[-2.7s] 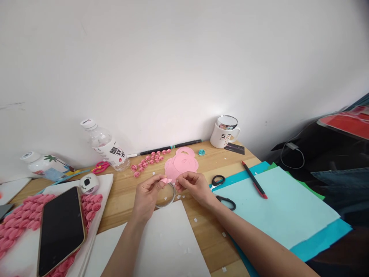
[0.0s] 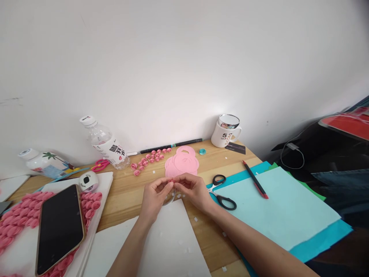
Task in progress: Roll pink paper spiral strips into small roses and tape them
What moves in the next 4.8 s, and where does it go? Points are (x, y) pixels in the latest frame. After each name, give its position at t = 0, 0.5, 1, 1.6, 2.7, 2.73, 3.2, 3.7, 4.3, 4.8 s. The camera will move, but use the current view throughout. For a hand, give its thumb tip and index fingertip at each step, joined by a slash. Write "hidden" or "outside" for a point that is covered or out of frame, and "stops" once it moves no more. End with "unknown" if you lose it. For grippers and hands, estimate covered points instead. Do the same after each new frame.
small pink paper rose: (173, 182) (172, 182) (171, 182) (170, 184) (173, 157) (172, 156) (166, 153) (168, 150) stops
pink paper spiral strip: (184, 162) (184, 162) (184, 162) (184, 162) hidden hidden hidden (182, 160) (184, 160) (179, 169)
left hand: (176, 183)/(175, 180) (175, 182)/(175, 180) (173, 182)/(173, 181) (172, 184)/(172, 182) (168, 184)/(167, 174) (167, 184)/(167, 174) (162, 182)/(162, 174) (164, 182)/(164, 174) (166, 179)/(167, 176) (165, 178)/(168, 174)
right hand: (175, 185)/(173, 182) (174, 186)/(173, 184) (173, 187)/(172, 184) (172, 189)/(170, 185) (175, 157)/(174, 160) (174, 156)/(173, 159) (165, 155)/(166, 154) (188, 173)/(182, 168) (189, 174)/(186, 176) (180, 182)/(170, 180)

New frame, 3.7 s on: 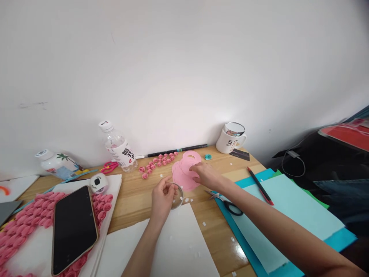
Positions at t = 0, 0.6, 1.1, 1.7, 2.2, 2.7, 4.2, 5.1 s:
pink paper spiral strip: (190, 164) (192, 164) (193, 173) (189, 169) (201, 146) (177, 190) (185, 198) (181, 200)
black-handled scissors: (225, 202) (225, 202) (225, 202) (225, 202) (225, 202) (225, 202) (224, 196) (206, 201)
left hand: (175, 185)/(174, 177) (178, 182)/(177, 179) (177, 181)/(179, 177) (177, 182)/(178, 178) (175, 179)/(179, 179) (177, 182)/(178, 178) (181, 182)/(180, 189) (181, 185)/(178, 193)
right hand: (196, 177)/(190, 171) (198, 178)/(194, 179) (191, 185)/(182, 182) (198, 174)/(196, 164) (211, 147)/(208, 147) (187, 181)/(187, 177) (234, 197)/(220, 192) (206, 206)/(196, 202)

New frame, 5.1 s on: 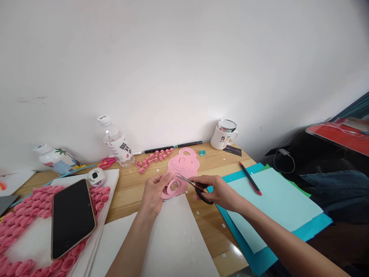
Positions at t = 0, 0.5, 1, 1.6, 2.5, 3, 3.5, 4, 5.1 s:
pink paper spiral strip: (174, 187) (175, 187) (178, 189) (177, 194) (177, 185) stops
black-handled scissors: (197, 188) (202, 186) (212, 180) (225, 180) stops
left hand: (174, 174)/(172, 183) (174, 174)/(172, 182) (178, 174)/(180, 181) (180, 175)/(181, 181) (177, 173)/(176, 174) stops
right hand: (198, 193)/(189, 190) (203, 192)/(195, 188) (204, 173)/(202, 176) (179, 176)/(178, 179) (184, 171)/(184, 170) (183, 177)/(179, 174) (182, 178)/(181, 173) stops

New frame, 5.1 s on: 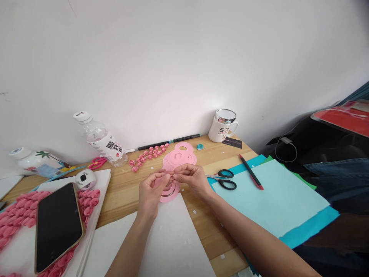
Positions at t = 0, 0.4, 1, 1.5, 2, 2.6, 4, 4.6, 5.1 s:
left hand: (171, 175)/(170, 176) (172, 176)/(171, 177) (171, 175)/(170, 176) (170, 176)/(170, 177) (171, 177)/(170, 179) (172, 178)/(171, 180) (171, 175)/(170, 176) (173, 177)/(172, 176) (174, 178)/(176, 182)

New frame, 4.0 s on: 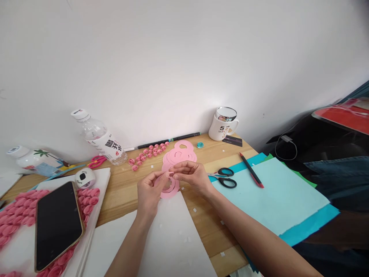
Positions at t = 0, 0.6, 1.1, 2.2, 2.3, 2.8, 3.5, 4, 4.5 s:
left hand: (170, 173)/(170, 175) (172, 175)/(172, 174) (174, 176)/(176, 181) (181, 183)/(177, 199) (179, 179)/(178, 192) (176, 178)/(177, 174) (174, 177)/(178, 170) (173, 174)/(177, 177) (170, 172)/(175, 178)
right hand: (175, 177)/(175, 169) (175, 175)/(176, 168) (175, 181)/(179, 175) (173, 202)/(185, 184) (173, 197)/(183, 184) (177, 176)/(171, 173) (181, 167)/(180, 162) (179, 169)/(181, 166) (177, 172)/(177, 171)

